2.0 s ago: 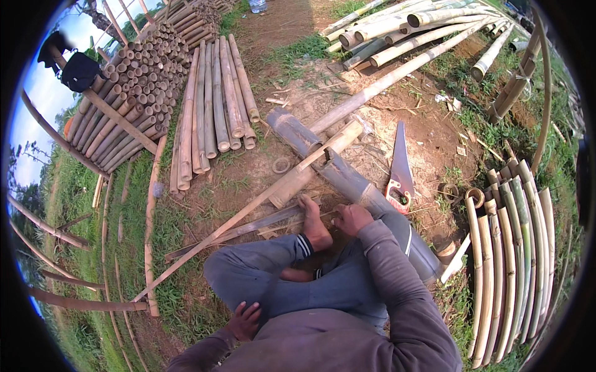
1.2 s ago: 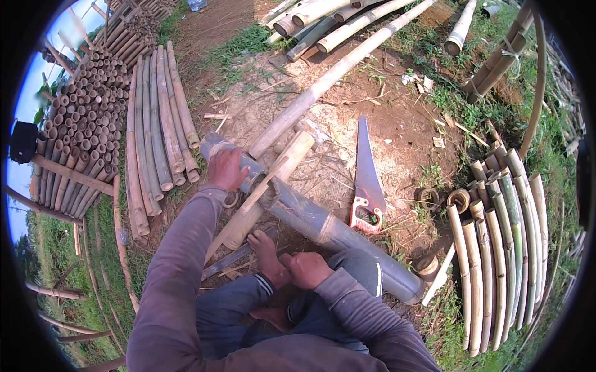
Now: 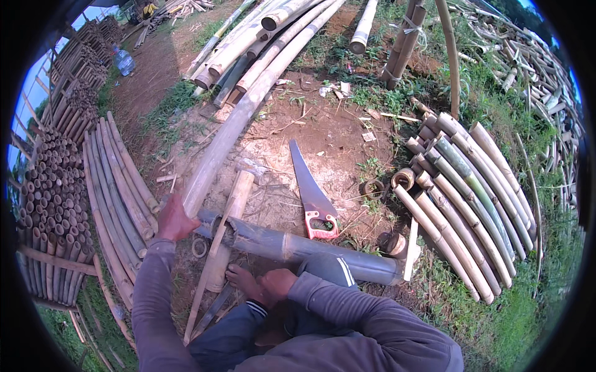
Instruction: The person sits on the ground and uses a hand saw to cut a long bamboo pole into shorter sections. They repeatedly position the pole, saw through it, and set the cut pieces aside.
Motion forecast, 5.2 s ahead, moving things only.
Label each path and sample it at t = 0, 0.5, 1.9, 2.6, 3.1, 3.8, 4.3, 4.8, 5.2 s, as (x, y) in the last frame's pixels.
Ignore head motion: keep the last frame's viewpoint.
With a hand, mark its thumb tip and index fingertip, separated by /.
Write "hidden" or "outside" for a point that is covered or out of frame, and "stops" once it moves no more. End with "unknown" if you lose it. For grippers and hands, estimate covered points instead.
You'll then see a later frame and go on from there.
long pale bamboo pole: (238, 119) (192, 228) (169, 292) (142, 353) outside stops
thin flat bamboo strip: (209, 262) (209, 262) (209, 262) (204, 339) (180, 342) (174, 332) (175, 329) (171, 326) (168, 323)
left hand: (193, 222)/(177, 201) (159, 370)/(143, 358) (140, 360)/(146, 357) (167, 341)/(158, 346) (187, 349)/(176, 349) (182, 336)/(173, 338) (182, 332)/(175, 335) (177, 330)/(171, 333) (175, 326)/(168, 330)
right hand: (264, 292)/(267, 287) (263, 289)/(265, 281) (221, 302)/(205, 289) (229, 288)/(214, 281) (212, 265)/(202, 252) (210, 255)/(201, 242) (209, 251)/(203, 237) (202, 242)/(197, 229) (204, 241)/(197, 229)

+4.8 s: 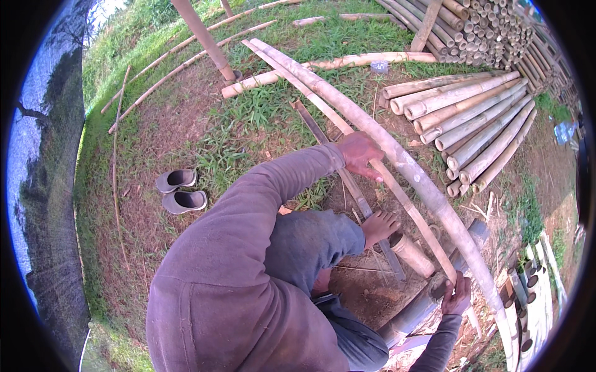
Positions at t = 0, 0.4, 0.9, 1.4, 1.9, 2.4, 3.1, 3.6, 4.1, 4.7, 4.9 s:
long pale bamboo pole: (406, 167) (406, 167) (438, 192) (460, 219) (460, 235) (445, 228) (448, 230) (448, 228) (447, 227) (444, 238) (444, 238)
thin flat bamboo strip: (377, 165) (383, 164) (431, 199) (455, 219) (460, 226) (447, 218) (448, 219) (447, 216) (447, 216) (411, 255) (396, 261)
hand saw with orange handle: (413, 344) (413, 344) (413, 344) (413, 344) (413, 344) (415, 342) (434, 347) (432, 340) (431, 339) (427, 369) (439, 363)
left hand: (378, 183)/(370, 160) (382, 180)/(375, 158) (390, 175)/(409, 159) (438, 226)/(467, 216) (434, 212)/(461, 209) (413, 196)/(442, 193) (416, 199)/(445, 197) (414, 196)/(443, 194) (416, 197)/(442, 194) (392, 228)/(421, 234) (396, 244)/(428, 247)
right hand: (450, 281)/(459, 272) (450, 282)/(459, 273) (460, 258)/(470, 247) (465, 245)/(473, 237) (427, 316)/(435, 318) (380, 334)/(386, 337) (384, 371)/outside (389, 366)/(389, 367) (387, 366)/(388, 367) outside outside

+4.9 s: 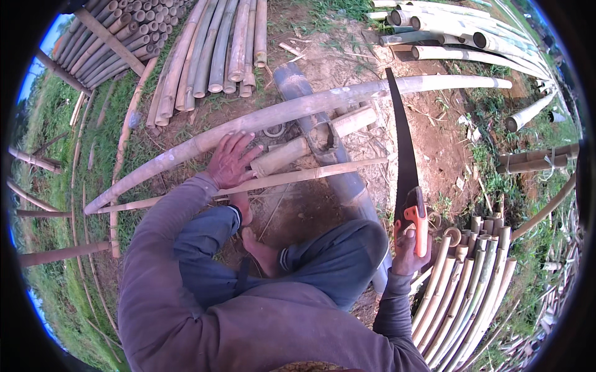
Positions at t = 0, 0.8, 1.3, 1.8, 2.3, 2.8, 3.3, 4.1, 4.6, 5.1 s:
long pale bamboo pole: (261, 120) (240, 123) (248, 119) (245, 115) (243, 117) (244, 117) (236, 119) stops
hand saw with orange handle: (407, 167) (335, 122) (335, 121) (329, 121) (329, 125) (334, 140) (311, 94) (306, 97) (303, 86) (301, 80)
left hand: (251, 172)/(259, 143) (291, 112)/(286, 89) (321, 98)/(309, 93) (319, 92)/(303, 92) (322, 92)/(304, 91) (321, 93)/(304, 91) (279, 118)/(270, 99) stops
right hand: (413, 230)/(414, 223) (361, 185)/(372, 169) (361, 187)/(374, 171) (355, 187)/(371, 170) (360, 188)/(369, 173) (363, 210)/(375, 192) (346, 138)/(357, 123) (350, 140)/(357, 127) (345, 121)/(353, 108) (342, 110)/(348, 101)

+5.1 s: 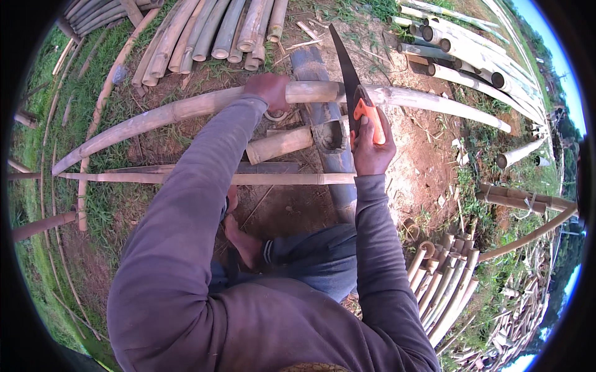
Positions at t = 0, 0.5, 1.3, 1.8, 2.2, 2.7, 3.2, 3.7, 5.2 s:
hand saw with orange handle: (353, 86) (352, 92) (351, 80) (361, 152) (359, 159) (355, 153) (357, 150) (357, 143) (357, 148)
left hand: (284, 109)/(283, 88) (283, 110)/(281, 91) (287, 107)/(287, 86) (289, 105)/(287, 86) (285, 104)/(285, 85) (284, 104)/(285, 85) (284, 102)/(284, 87) (285, 101)/(287, 87) (288, 97)/(288, 82)
right hand: (365, 120)/(371, 110) (367, 132)/(374, 121) (356, 118)/(369, 105) (374, 212)/(386, 193) (368, 219)/(377, 200) (365, 221)/(375, 200) (367, 209)/(376, 192) (366, 199)/(377, 184) (365, 204)/(380, 183)

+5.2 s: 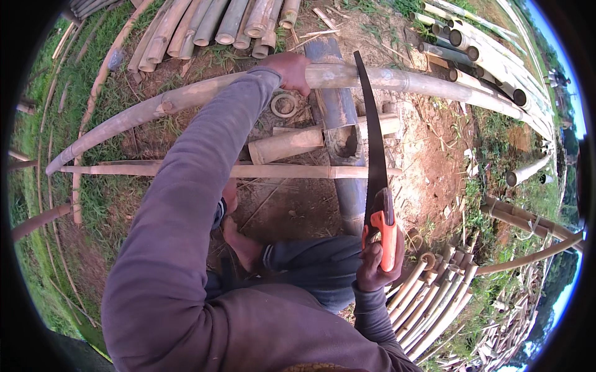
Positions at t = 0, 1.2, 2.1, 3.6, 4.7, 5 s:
long pale bamboo pole: (233, 85) (232, 85) (238, 84) (236, 87) (241, 85) (214, 94)
hand saw with orange handle: (377, 166) (370, 84) (372, 74) (377, 127) (373, 105) (402, 156)
right hand: (379, 230)/(397, 207) (379, 134)/(394, 117) (378, 108)/(387, 96) (379, 185)/(393, 162) (372, 144)/(384, 129) (394, 219)/(412, 203)

